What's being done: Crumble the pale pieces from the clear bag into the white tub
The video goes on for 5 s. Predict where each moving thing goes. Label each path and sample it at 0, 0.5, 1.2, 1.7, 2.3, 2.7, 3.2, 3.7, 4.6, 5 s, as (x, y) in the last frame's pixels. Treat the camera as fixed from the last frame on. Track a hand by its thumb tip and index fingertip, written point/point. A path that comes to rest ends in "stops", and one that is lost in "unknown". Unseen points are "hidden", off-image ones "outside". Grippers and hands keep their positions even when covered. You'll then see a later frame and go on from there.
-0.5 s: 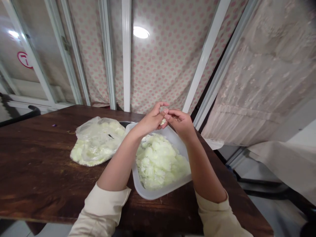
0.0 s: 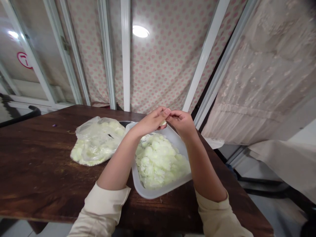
small clump of pale pieces: (164, 123) (156, 114) (157, 114) (152, 112) (160, 117) (154, 117) (162, 118) (151, 110) (153, 112) (158, 116)
thin pale scalloped piece: (167, 111) (170, 110) (170, 118) (173, 120) (173, 124) (172, 123) (173, 125) (169, 119) (166, 116) (167, 117)
left hand: (172, 110)/(171, 116) (169, 112)/(166, 117) (170, 112)/(167, 118) (163, 111)/(160, 116) (173, 119)/(166, 124) (166, 117)/(159, 123) (174, 120)/(169, 124) (157, 111)/(155, 117) (165, 109)/(161, 115) (160, 113)/(160, 110)
right hand: (165, 116)/(166, 117) (169, 111)/(170, 107) (170, 111)/(174, 110) (171, 110)/(173, 109) (169, 111)/(174, 110) (168, 111)/(173, 111) (173, 108)/(174, 112) (169, 112)/(171, 109) (167, 113)/(168, 118) (169, 111)/(172, 121)

